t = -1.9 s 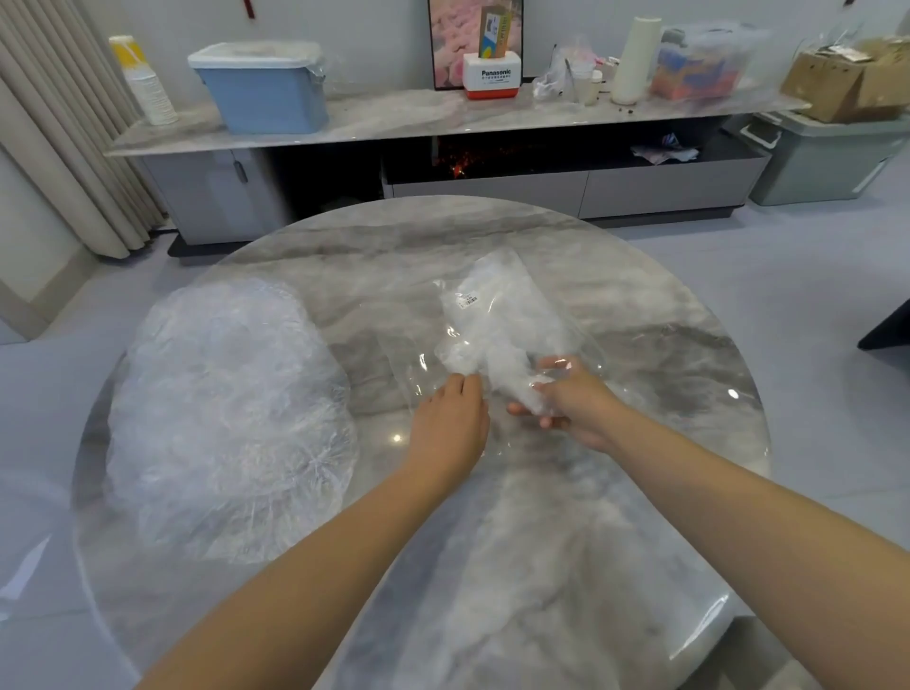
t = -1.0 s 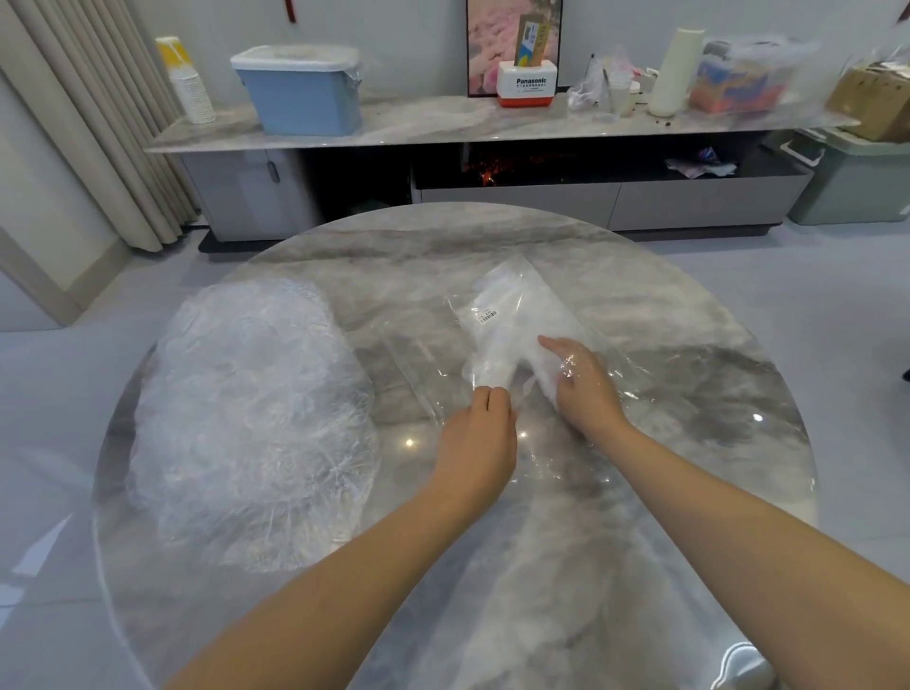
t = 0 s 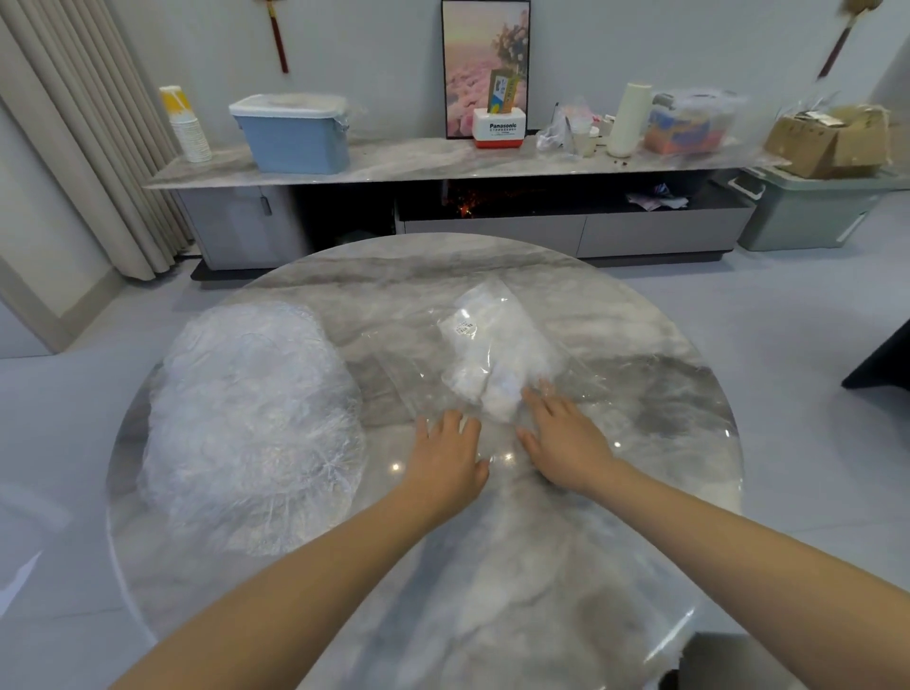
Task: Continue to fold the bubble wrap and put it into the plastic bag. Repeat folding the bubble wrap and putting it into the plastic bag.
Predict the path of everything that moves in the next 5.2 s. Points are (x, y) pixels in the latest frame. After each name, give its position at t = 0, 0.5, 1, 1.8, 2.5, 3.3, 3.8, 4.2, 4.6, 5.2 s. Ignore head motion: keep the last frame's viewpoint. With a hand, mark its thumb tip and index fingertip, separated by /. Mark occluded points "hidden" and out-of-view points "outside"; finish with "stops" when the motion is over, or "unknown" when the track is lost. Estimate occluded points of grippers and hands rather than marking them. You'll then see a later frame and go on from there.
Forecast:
clear elastic-edged plastic wrap: (296, 501) (296, 501) (296, 503) (413, 594) (386, 621) (470, 627) (468, 614) (472, 615) (472, 640) (480, 648)
left hand: (484, 452)/(471, 424) (372, 521)/(352, 489) (369, 565)/(345, 540) outside/(499, 645) outside/(460, 626) (412, 635)/(419, 618) (395, 581)/(376, 603) (400, 566)/(379, 555) (462, 680)/(459, 586) outside/(509, 644)
right hand: (518, 425)/(524, 381) (526, 542)/(500, 478) (507, 561)/(484, 495) (523, 655)/(481, 592) (487, 654)/(492, 653) (528, 675)/(500, 606) (528, 587)/(537, 577) (536, 598)/(555, 604) (535, 627)/(558, 651) (513, 641)/(517, 630)

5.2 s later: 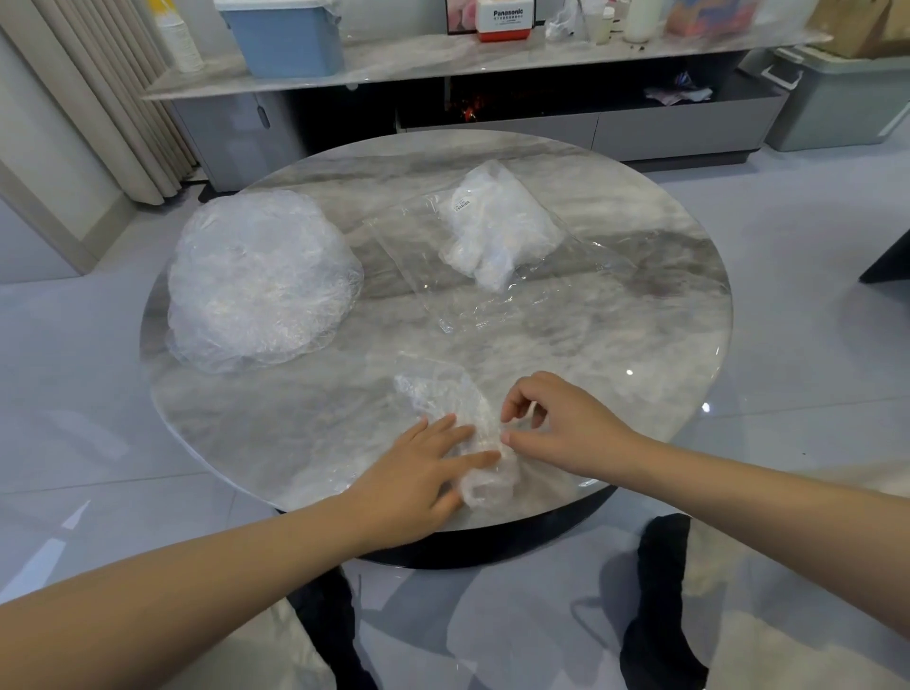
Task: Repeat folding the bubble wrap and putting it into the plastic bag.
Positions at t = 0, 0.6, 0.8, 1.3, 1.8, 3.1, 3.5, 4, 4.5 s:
clear elastic-edged plastic wrap: (466, 431) (464, 422) (459, 420) (476, 436) (477, 439) (472, 434) (472, 432) (473, 423) (485, 351)
left hand: (463, 481)/(497, 450) (449, 412)/(433, 456) (433, 391)/(439, 418) (457, 437)/(459, 405) (478, 458)/(474, 393) (482, 436)/(453, 451) (456, 417)/(446, 399) (454, 405)/(445, 407) (473, 338)/(471, 338)
right hand: (498, 434)/(500, 424) (506, 466)/(498, 451) (481, 431)/(497, 441) (491, 424)/(511, 440) (506, 455)/(485, 416) (492, 420)/(514, 440) (482, 418)/(498, 403) (496, 408)/(510, 412) (479, 315)/(483, 332)

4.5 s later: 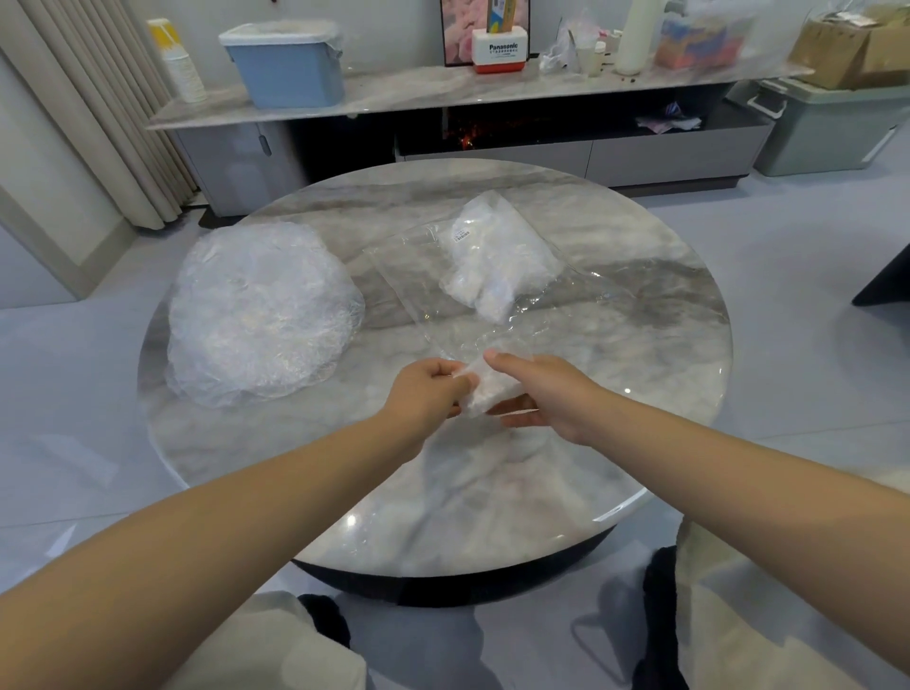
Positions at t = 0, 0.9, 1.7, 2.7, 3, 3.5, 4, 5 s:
clear plastic bag: (488, 276) (490, 264) (481, 262) (470, 268) (476, 276) stops
clear elastic-edged plastic wrap: (488, 386) (548, 339) (534, 270) (524, 280) hidden hidden hidden hidden
left hand: (475, 372)/(473, 371) (495, 335)/(470, 310) (483, 313)/(479, 316) (483, 314)/(478, 318) (487, 321)/(472, 317) (412, 369)/(399, 346) (363, 396)/(345, 360) (402, 384)/(402, 366)
right hand: (481, 350)/(485, 365) (543, 325)/(547, 325) (525, 274)/(536, 263) (500, 284)/(529, 280) (509, 298)/(535, 285) (502, 353)/(515, 315) (460, 421)/(456, 381) (481, 412)/(468, 373)

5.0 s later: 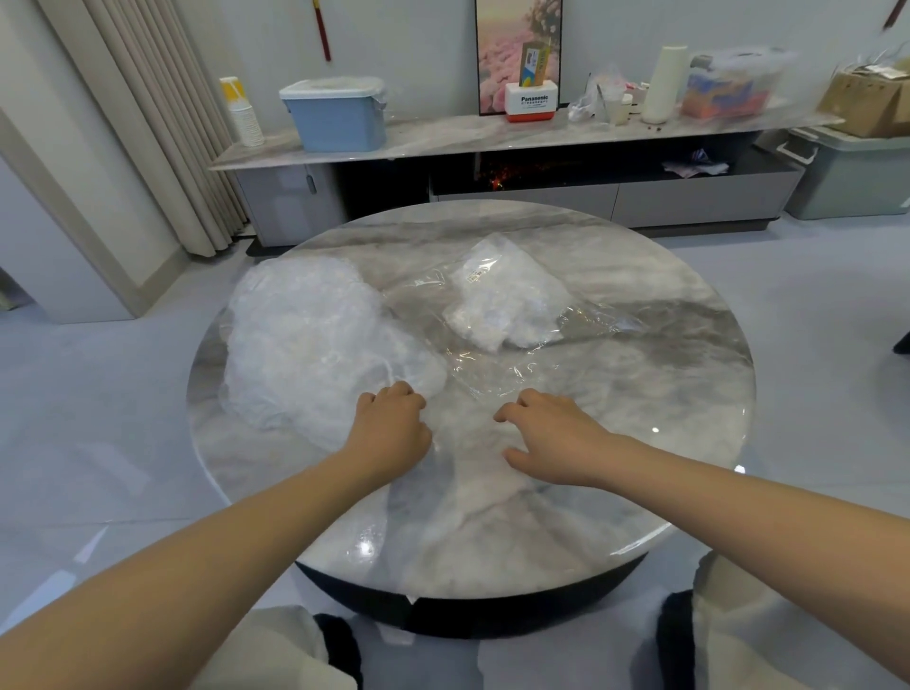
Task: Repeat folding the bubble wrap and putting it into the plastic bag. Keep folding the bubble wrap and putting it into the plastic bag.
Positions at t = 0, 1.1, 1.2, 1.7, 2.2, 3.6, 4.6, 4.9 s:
clear elastic-edged plastic wrap: (387, 377) (478, 471) (485, 476) (491, 493) (497, 493) (524, 536) (494, 502) (495, 507)
clear elastic-edged plastic wrap: (348, 381) (394, 421) stops
left hand: (427, 411)/(428, 394) (448, 535)/(446, 514) (442, 501)/(441, 515) (437, 475)/(422, 491) (438, 494)/(425, 476) (531, 594)/(552, 551) (462, 485)/(474, 513) (462, 469)/(455, 503)
right hand: (500, 442)/(489, 404) (529, 482)/(544, 495) (534, 468)/(544, 484) (543, 472)/(552, 477) (560, 475)/(568, 480) (565, 540)/(534, 519) (522, 508)/(539, 522) (527, 499)/(538, 503)

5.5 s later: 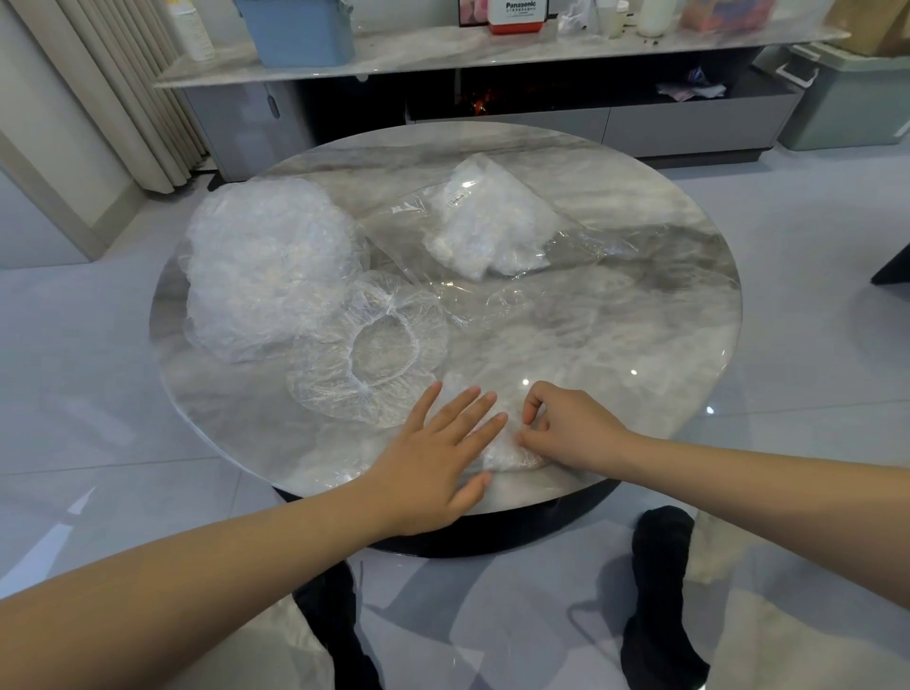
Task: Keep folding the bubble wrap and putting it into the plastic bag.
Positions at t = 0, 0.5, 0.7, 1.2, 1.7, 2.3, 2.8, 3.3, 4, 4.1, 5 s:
clear plastic bag: (486, 238) (486, 238) (486, 238) (486, 238) (486, 238) (486, 238) (486, 238) (491, 229) (473, 229) (465, 228) (469, 236)
clear elastic-edged plastic wrap: (503, 441) (497, 438) (492, 431) (495, 431) (497, 431) (494, 353) (549, 312) (546, 288) (519, 242) (510, 234) (516, 247)
left hand: (487, 471)/(499, 416) (483, 460)/(495, 415) (487, 474)/(482, 442) (459, 412)/(455, 413) (462, 416)/(451, 419) (497, 337)/(487, 335) (482, 294)/(480, 299) (513, 290)/(481, 273) (481, 278)/(476, 280) (481, 283)/(480, 285) (486, 293)/(474, 289)
right hand: (515, 430)/(525, 418) (516, 456)/(519, 441) (521, 431)/(522, 436) (506, 413)/(526, 412) (537, 401)/(535, 391) (487, 347)/(495, 344) (537, 298)/(556, 292) (547, 270)/(548, 271) (508, 246)/(523, 209) (499, 238)/(520, 200) (508, 261)/(535, 223)

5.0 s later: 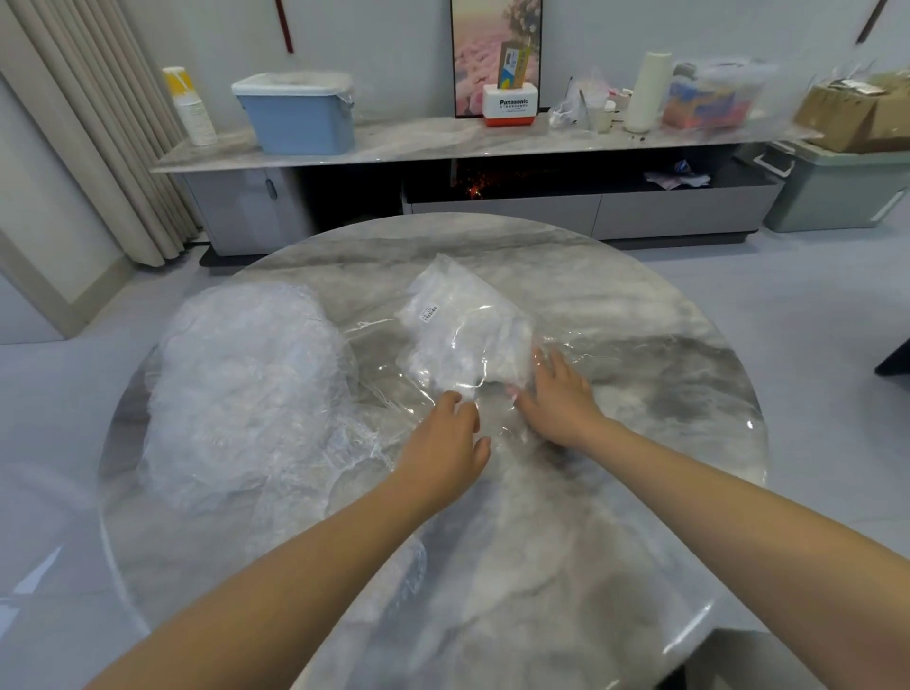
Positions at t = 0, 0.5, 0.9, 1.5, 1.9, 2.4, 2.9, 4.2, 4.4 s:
clear elastic-edged plastic wrap: (346, 498) (346, 498) (354, 506) (403, 563) (431, 583) (465, 585) (466, 597) (449, 595) (450, 597)
left hand: (485, 431)/(472, 423) (431, 599)/(414, 563) (377, 582)/(387, 569) (474, 643)/(476, 646) outside/(452, 582) (388, 571)/(369, 624) (393, 557)/(366, 571) outside/(500, 618) (468, 674)/(509, 634)
right hand: (509, 386)/(537, 342) (521, 564)/(508, 487) (513, 587)/(490, 510) (477, 608)/(462, 590) (514, 584)/(509, 603) (526, 562)/(536, 581) (526, 580)/(548, 568) (514, 662)/(492, 616) (510, 676)/(487, 626)

